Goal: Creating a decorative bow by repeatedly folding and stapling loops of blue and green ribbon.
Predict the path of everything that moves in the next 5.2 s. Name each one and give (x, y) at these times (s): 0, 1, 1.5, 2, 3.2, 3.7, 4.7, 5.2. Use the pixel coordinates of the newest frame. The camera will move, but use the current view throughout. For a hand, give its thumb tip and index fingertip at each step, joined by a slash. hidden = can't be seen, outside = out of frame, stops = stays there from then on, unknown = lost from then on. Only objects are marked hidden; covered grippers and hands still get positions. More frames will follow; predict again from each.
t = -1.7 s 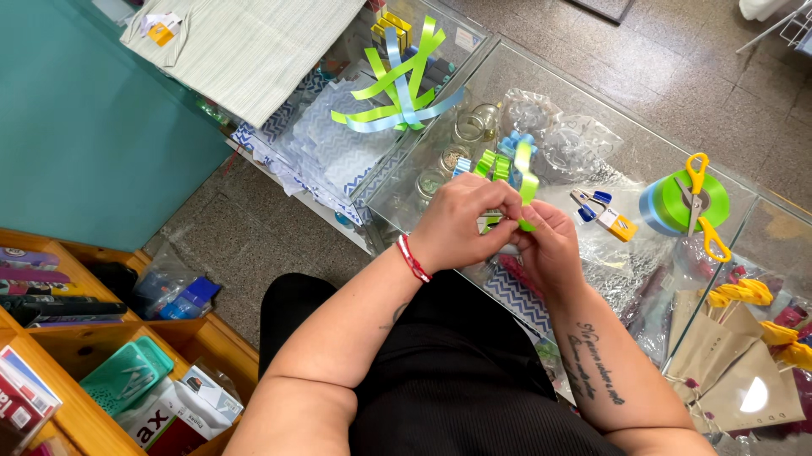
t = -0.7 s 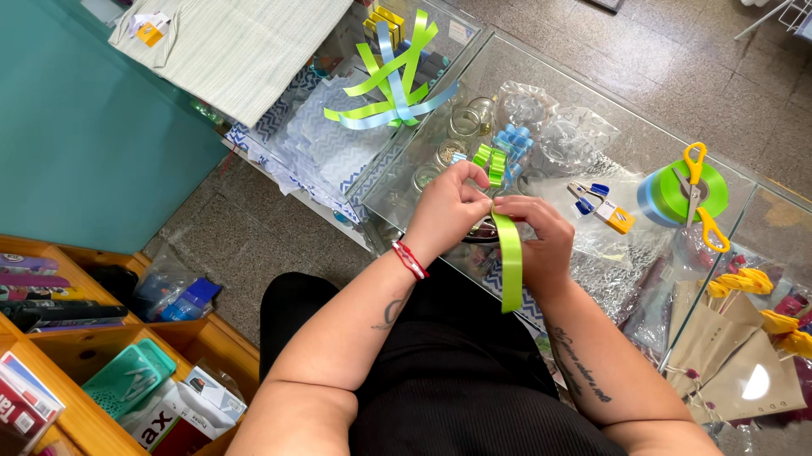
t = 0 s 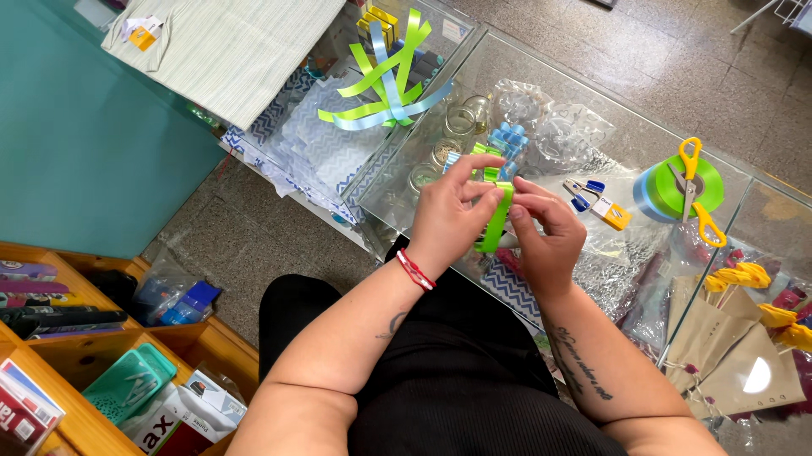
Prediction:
green ribbon strip: (500, 208) (506, 218) (499, 217) (502, 210) (484, 220) (481, 196) (487, 218) (490, 219)
left hand: (498, 192)/(499, 167) (496, 211)/(497, 222) (484, 226)/(486, 221) (487, 227)/(487, 227) (478, 213)/(476, 210) (476, 197)/(475, 195) (480, 219)/(477, 214) (484, 220)/(486, 211)
right hand: (517, 203)/(516, 196) (506, 219)/(519, 220) (493, 229)/(495, 232) (493, 230)/(495, 231) (494, 217)/(492, 217) (506, 210)/(497, 208) (496, 217)/(483, 228) (495, 211)/(489, 219)

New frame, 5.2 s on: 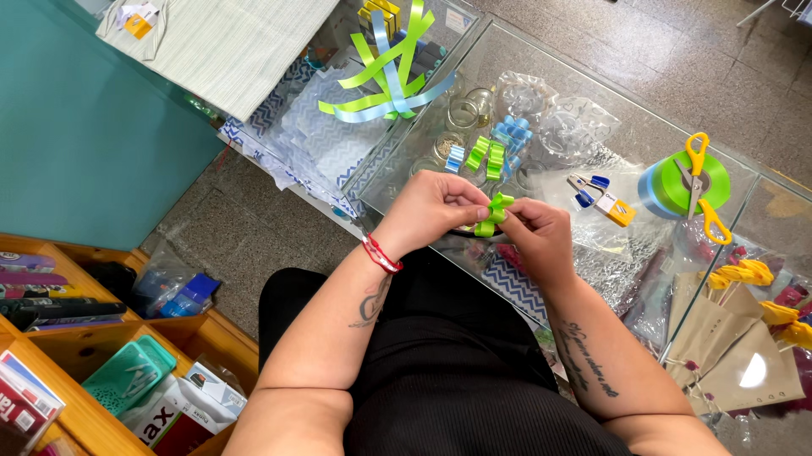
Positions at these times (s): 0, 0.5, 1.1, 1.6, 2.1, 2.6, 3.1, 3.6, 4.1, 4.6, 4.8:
green ribbon strip: (495, 214) (471, 200) (432, 175) (439, 191) (439, 217) (432, 215) (417, 161) (401, 146) (402, 142) (448, 152) (452, 148)
small black and silver stapler: (467, 229) (467, 229) (461, 215) (475, 214) (470, 230) (468, 229) (463, 216) stops
left hand: (489, 215)/(490, 206) (463, 196)/(468, 189) (428, 170)/(430, 162) (433, 187)/(439, 176) (431, 206)/(442, 198) (429, 205)/(439, 200) (413, 161)/(418, 153) (401, 150)/(402, 145) (403, 146)/(405, 143) (431, 151)/(443, 142) (417, 139)/(430, 124)
right hand: (499, 206)/(494, 214) (478, 215)/(478, 207) (461, 237)/(475, 197) (475, 232)/(478, 199) (461, 255)/(472, 215) (459, 251)/(472, 214) (457, 233)/(476, 204) (463, 237)/(482, 199) stops

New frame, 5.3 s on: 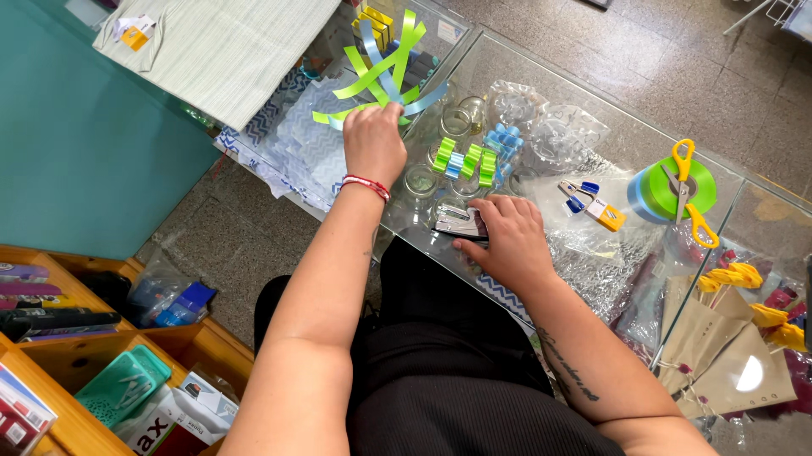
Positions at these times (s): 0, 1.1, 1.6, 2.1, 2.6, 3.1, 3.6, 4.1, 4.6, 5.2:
light blue ribbon strip: (382, 71) (382, 80) (422, 100) (511, 177) (538, 198) (488, 247) (500, 213) (509, 208) (505, 203) (493, 211)
left hand: (392, 133)/(404, 117) (393, 99)/(404, 87) (411, 99)/(395, 93) (504, 219)/(513, 211) (476, 216)/(489, 187) (489, 199)/(488, 170) (501, 196)/(513, 168) (497, 201)/(501, 215) (490, 222)/(495, 222) (481, 206)/(480, 208)
right hand: (460, 246)/(472, 203) (456, 245)/(472, 206) (453, 243)/(469, 199) (514, 203)/(499, 210) (500, 203)/(498, 198) (496, 212)/(489, 214) (513, 203)/(517, 202) (509, 209)/(520, 214) (510, 209)/(514, 208) (505, 208)/(501, 207)

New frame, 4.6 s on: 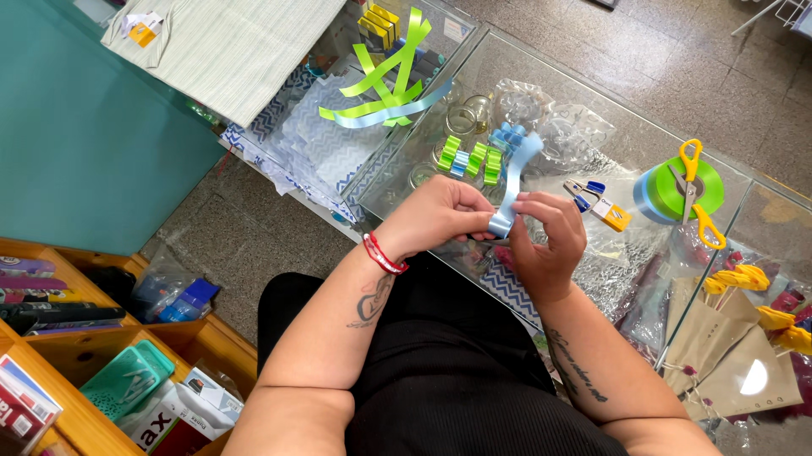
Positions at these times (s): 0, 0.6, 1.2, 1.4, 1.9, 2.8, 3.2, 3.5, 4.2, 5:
light blue ribbon strip: (509, 200) (497, 208) (498, 204) (489, 187) (496, 199) (493, 213) (490, 216) (466, 202) (438, 189) (443, 206)
small black and silver stapler: (486, 230) (486, 230) (486, 230) (486, 230) (486, 230) (486, 230) (486, 230) (469, 225) (472, 214) (467, 226)
left hand: (494, 220)/(499, 220) (485, 204)/(483, 206) (487, 203)/(487, 203) (480, 185)/(481, 184) (488, 196)/(489, 194) (483, 213)/(482, 210) (481, 215)/(484, 210) (459, 196)/(462, 191) (436, 185)/(437, 177) (437, 203)/(445, 193)
right hand: (514, 207)/(518, 206) (509, 207)/(505, 205) (509, 209)/(503, 205) (509, 208)/(492, 214) (505, 206)/(492, 207) (497, 212)/(488, 221) (498, 214)/(492, 224) (467, 227)/(479, 204) (472, 228)/(481, 200) (460, 241)/(473, 213)

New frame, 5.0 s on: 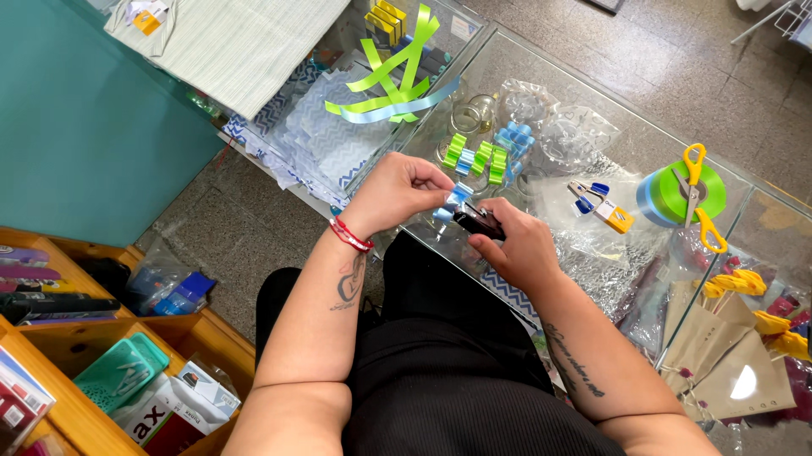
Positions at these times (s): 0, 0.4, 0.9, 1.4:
light blue ribbon strip: (453, 201) (431, 177) (439, 156) (434, 154)
left hand: (446, 198)/(454, 189) (428, 175)/(432, 170) (433, 156)/(436, 148) (385, 122)/(391, 107)

